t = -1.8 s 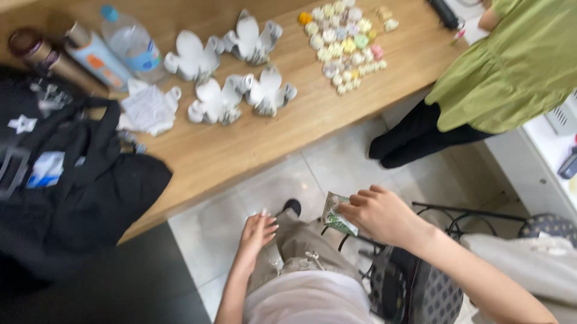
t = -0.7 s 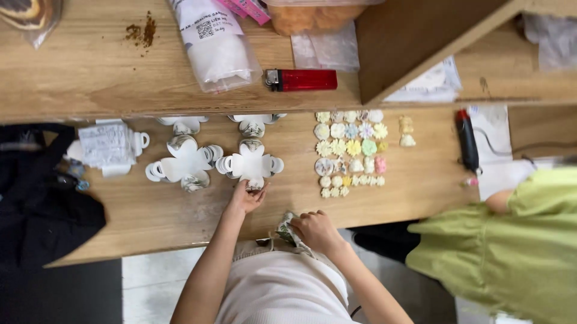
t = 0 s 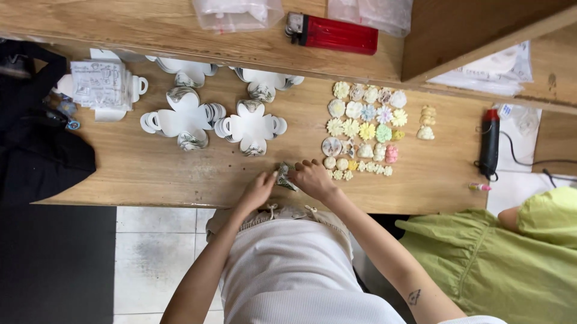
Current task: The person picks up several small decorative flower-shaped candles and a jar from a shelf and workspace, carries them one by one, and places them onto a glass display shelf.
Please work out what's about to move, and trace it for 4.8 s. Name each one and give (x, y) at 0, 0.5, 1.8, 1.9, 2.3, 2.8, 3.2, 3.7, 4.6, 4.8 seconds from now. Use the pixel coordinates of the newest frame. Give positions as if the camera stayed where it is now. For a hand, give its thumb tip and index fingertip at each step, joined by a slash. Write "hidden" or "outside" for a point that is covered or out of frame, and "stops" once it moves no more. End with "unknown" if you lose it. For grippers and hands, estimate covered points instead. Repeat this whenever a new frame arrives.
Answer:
green and white petal-fold paper gift box: (284, 176) (284, 175) (277, 171) (279, 171) (277, 176) (278, 178) (274, 171) (273, 177) stops
left hand: (275, 174)/(272, 186) (279, 168)/(273, 171) (286, 181)/(280, 182) (286, 181)/(279, 178) (283, 185)/(267, 164) (278, 183)/(271, 165) (272, 193)/(267, 186) (297, 209)/(285, 208) (279, 182)/(270, 182) (276, 176)/(270, 178)
right hand: (289, 180)/(293, 175) (285, 185)/(295, 179) (281, 195)/(289, 172) (285, 187)/(293, 174) (301, 192)/(303, 188) (299, 201)/(301, 180) (289, 179)/(278, 170) (279, 178)/(275, 177) (286, 189)/(286, 186) (282, 187)/(283, 187)

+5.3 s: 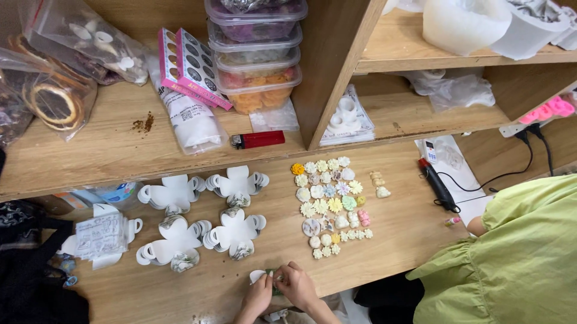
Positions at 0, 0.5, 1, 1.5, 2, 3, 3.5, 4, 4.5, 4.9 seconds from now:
right hand: (278, 280)/(280, 276) (279, 278)/(290, 268) (277, 280)/(288, 269) (278, 282)/(280, 273) (275, 277)/(278, 275) (275, 279)/(279, 276) (275, 279)/(279, 276) (274, 280)/(279, 277) (274, 281)/(280, 277) (276, 281)/(281, 266)

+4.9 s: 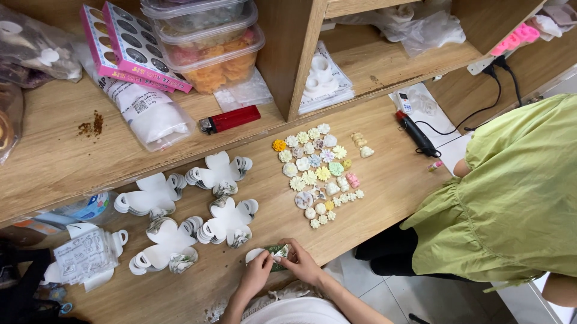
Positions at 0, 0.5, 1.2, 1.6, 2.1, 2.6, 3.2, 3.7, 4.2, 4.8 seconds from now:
left hand: (272, 255)/(269, 259) (268, 252)/(267, 255) (271, 265)/(267, 263) (270, 266)/(265, 265) (268, 266)/(263, 263) (272, 264)/(263, 255) (275, 279)/(258, 243) (273, 278)/(260, 241) stops
right hand: (278, 259)/(280, 244) (280, 266)/(286, 246) (278, 272)/(285, 252) (278, 273)/(284, 255) (279, 269)/(284, 252) (290, 256)/(288, 245) (303, 248)/(296, 236) stops

